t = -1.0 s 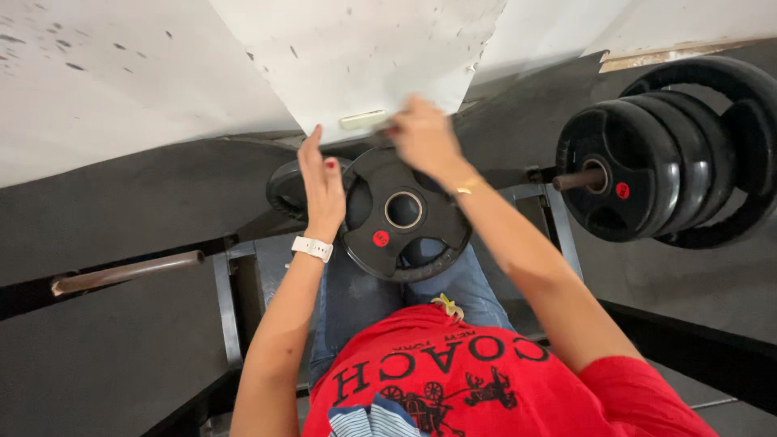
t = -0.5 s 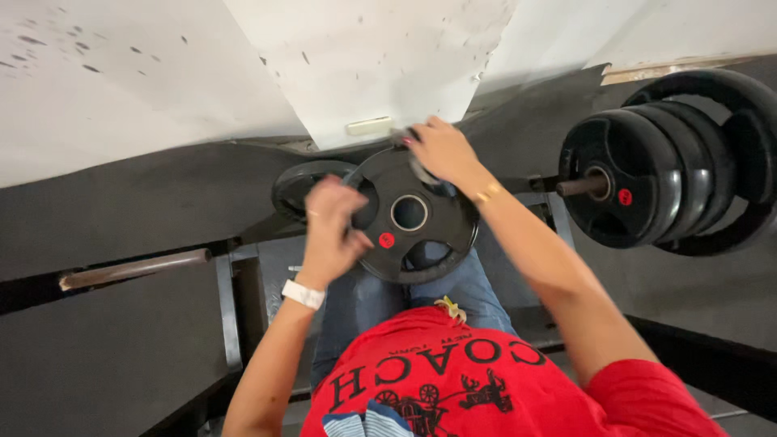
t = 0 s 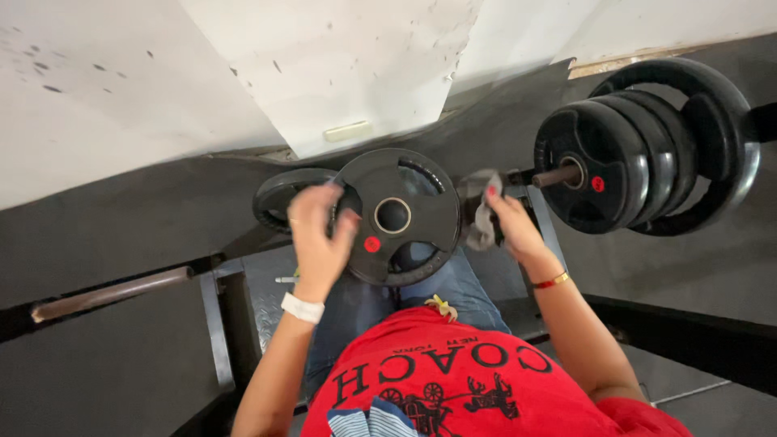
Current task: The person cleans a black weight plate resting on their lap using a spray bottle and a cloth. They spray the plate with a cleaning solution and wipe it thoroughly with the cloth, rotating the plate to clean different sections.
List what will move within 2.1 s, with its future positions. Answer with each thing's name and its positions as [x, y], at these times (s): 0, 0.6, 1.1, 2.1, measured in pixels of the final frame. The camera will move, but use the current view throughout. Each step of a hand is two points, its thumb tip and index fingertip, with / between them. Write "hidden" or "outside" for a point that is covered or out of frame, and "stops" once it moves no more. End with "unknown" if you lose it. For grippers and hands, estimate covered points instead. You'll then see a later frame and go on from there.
black weight plate: [393, 217] [393, 216] [380, 192] [389, 226]
gray cloth: [481, 209] [448, 164] [440, 176] [387, 225]
left hand: [358, 223]/[342, 197] [326, 180]/[341, 172] [383, 248]/[372, 213] [339, 221]/[319, 191]
right hand: [476, 187]/[490, 195] [429, 178]/[437, 166] [441, 200]/[440, 170] [408, 243]/[395, 228]

